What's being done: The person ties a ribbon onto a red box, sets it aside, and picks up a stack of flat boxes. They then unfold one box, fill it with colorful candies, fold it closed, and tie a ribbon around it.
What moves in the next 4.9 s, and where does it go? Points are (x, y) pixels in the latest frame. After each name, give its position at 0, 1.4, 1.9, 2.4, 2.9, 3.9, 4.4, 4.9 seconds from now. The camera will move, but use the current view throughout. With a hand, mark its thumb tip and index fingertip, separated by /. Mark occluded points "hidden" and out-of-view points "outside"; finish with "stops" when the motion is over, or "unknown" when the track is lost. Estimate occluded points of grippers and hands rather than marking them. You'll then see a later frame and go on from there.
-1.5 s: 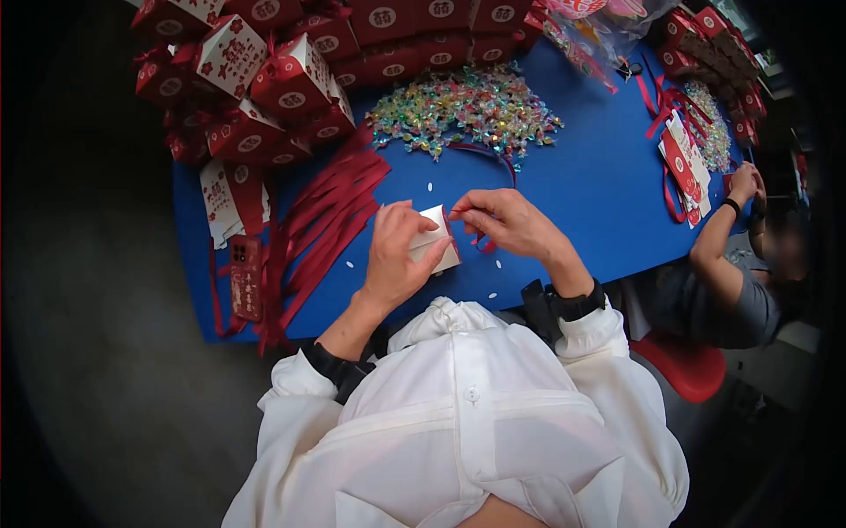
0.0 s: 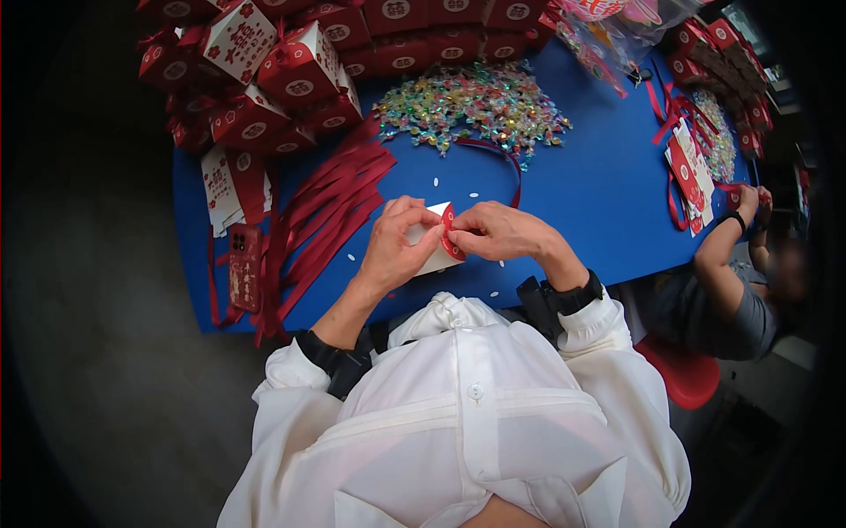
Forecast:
left hand: (442, 232)/(441, 222) (440, 238)/(442, 231) (435, 237)/(438, 229) (438, 242)/(433, 235) (439, 242)/(437, 231) (435, 242)/(436, 234) (433, 238)/(432, 234) (415, 225)/(415, 223)

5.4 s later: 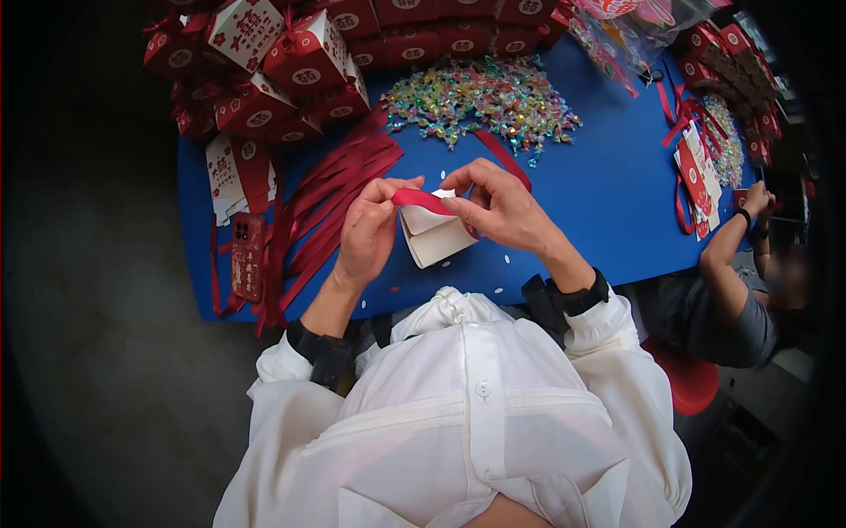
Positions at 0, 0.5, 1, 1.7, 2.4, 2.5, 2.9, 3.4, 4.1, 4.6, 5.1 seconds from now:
red satin ribbon: (524, 182) (531, 200) (534, 198) (528, 197) (531, 200) stops
left hand: (390, 204)/(400, 202) (430, 255)/(412, 174) (434, 249)/(424, 163) (435, 259)/(420, 174) (409, 240)/(395, 210) (409, 241)/(400, 221) (395, 228)/(396, 218) (392, 223)/(389, 210) (393, 225)/(394, 216) (395, 227)/(399, 215) (393, 228)/(400, 222)
right hand: (451, 204)/(454, 201) (439, 228)/(435, 211) (435, 212)/(433, 188) (427, 200)/(429, 200) (423, 207)/(430, 212) (420, 210)/(423, 216) (418, 221)/(427, 224) (414, 222)/(424, 225) (408, 222)/(414, 220) stops

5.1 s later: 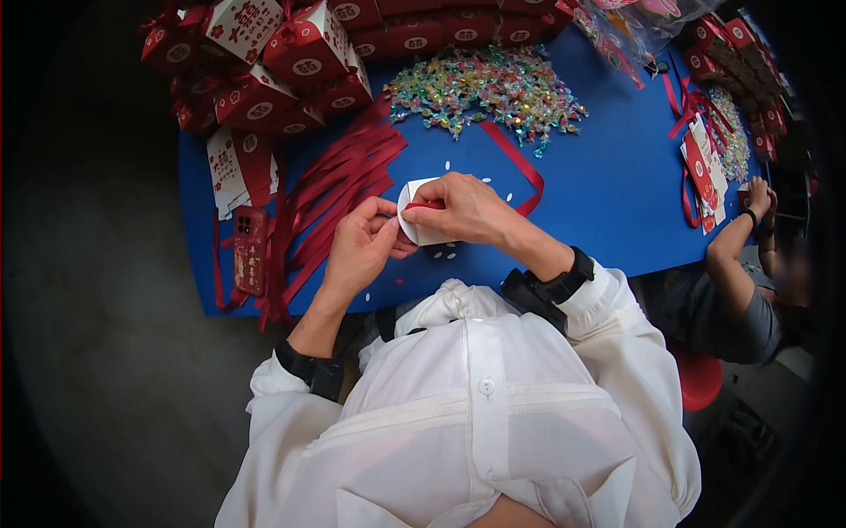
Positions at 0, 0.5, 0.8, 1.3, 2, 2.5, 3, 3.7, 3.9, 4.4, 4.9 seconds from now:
red satin ribbon: (537, 195) (538, 195) (537, 195) (536, 194) (464, 205) (455, 210) (419, 218) (449, 211) (441, 208) (468, 200) (472, 178)
left hand: (397, 220)/(404, 214) (403, 218)/(407, 220) (397, 219)/(398, 220) (376, 210)/(383, 214) (384, 191)/(389, 203) (397, 197)/(400, 205) (356, 185)/(356, 192) (436, 219)/(447, 216) (437, 214)/(446, 214) (453, 222)/(455, 208) (445, 219)/(440, 212)
right hand: (412, 215)/(418, 213) (413, 216)/(420, 214) (414, 221)/(421, 215) (415, 237)/(421, 214) (459, 220)/(454, 195) (445, 233)/(435, 200) (448, 230)/(434, 201) (439, 228)/(439, 185) (448, 226)/(439, 181) (468, 140)/(447, 161) (533, 84)/(490, 95)

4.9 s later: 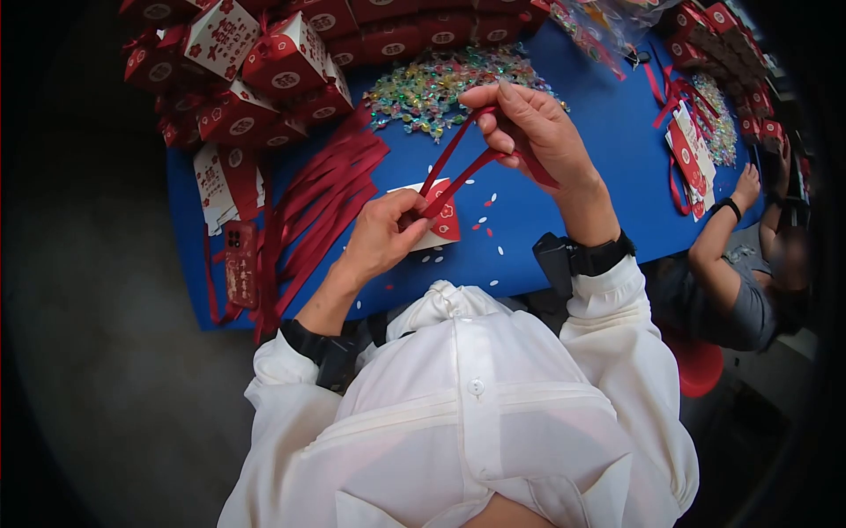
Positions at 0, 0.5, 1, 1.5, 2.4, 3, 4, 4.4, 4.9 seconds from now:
red satin ribbon: (452, 182) (430, 187) (423, 183) (437, 206) (445, 191) (428, 213) (414, 234) (418, 230) (420, 224)
left hand: (429, 224)/(424, 217) (429, 226)/(433, 214) (426, 224)/(431, 211) (420, 219)/(428, 213) (433, 212)/(436, 210) (433, 219)/(428, 213) (422, 225)/(428, 213) (418, 206)/(423, 197) (423, 209)/(420, 201)
right hand: (507, 85)/(464, 99) (469, 159)/(459, 161) (426, 214)/(425, 184) (438, 226)/(430, 208) (466, 125)/(439, 109) (460, 219)/(459, 213) (445, 213)/(440, 205) (436, 217)/(438, 208) (440, 199)/(436, 185)

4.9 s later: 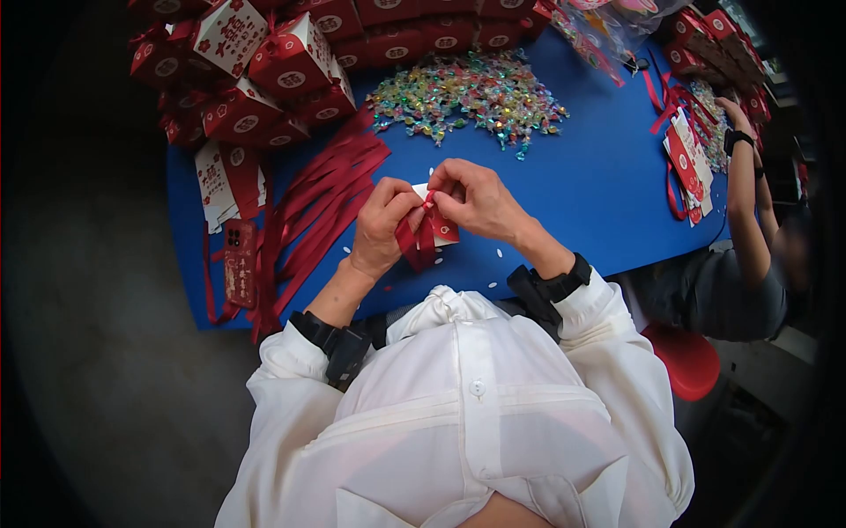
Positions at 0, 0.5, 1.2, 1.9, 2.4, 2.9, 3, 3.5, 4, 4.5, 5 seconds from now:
red satin ribbon: (422, 224) (423, 209) (421, 216) (423, 217) (423, 217) (428, 215) (428, 213) (429, 210) stops
left hand: (425, 210)/(422, 202) (425, 211)/(421, 204) (422, 214)/(417, 206) (401, 227)/(395, 223) (412, 223)/(402, 210) (412, 221)/(400, 217) (413, 221)/(401, 217) (404, 214)/(403, 223) (407, 227)/(423, 216) (410, 223)/(422, 207) (416, 230)/(428, 210)
right hand: (441, 200)/(438, 186) (470, 175)/(453, 162) (443, 209)/(439, 202) (469, 205)/(469, 201) (466, 207)/(465, 200) (486, 228)/(479, 222) (470, 190)/(463, 181) (432, 226)/(446, 225) (432, 230)/(442, 224) (444, 222)/(448, 215) (439, 220)/(445, 217)

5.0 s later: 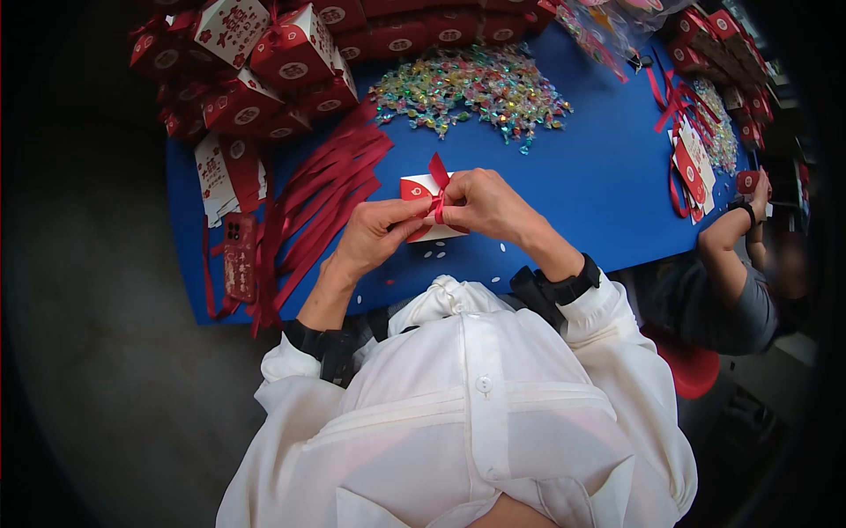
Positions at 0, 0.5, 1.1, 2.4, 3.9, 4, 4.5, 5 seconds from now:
left hand: (419, 223)/(432, 203) (425, 227)/(443, 209) (424, 220)/(435, 201) (425, 213)/(426, 204) (411, 210)/(412, 206) (407, 212)/(409, 209) (393, 213)/(397, 214) (396, 213)/(396, 213)
right hand: (443, 213)/(449, 211) (445, 227)/(449, 213) (438, 215)/(443, 206) (438, 217)/(440, 212) (444, 204)/(447, 200) (447, 207)/(448, 201) (466, 201)/(471, 202) (468, 199)/(478, 209)

